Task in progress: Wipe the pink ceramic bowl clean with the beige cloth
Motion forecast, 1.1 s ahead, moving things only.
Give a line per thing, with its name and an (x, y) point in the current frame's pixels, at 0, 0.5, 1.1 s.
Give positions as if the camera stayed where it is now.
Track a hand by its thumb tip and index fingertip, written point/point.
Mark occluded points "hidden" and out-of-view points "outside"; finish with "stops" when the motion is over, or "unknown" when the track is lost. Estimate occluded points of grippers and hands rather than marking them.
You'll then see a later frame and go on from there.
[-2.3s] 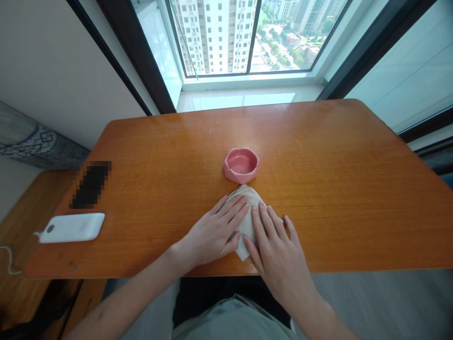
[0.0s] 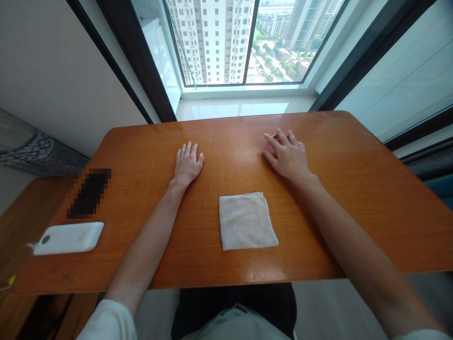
pink ceramic bowl: (280, 145) (317, 139) (317, 139)
beige cloth: (246, 222) (246, 222) (355, 176)
right hand: (264, 151)/(265, 135) (272, 161)/(281, 138) (335, 179)/(338, 167)

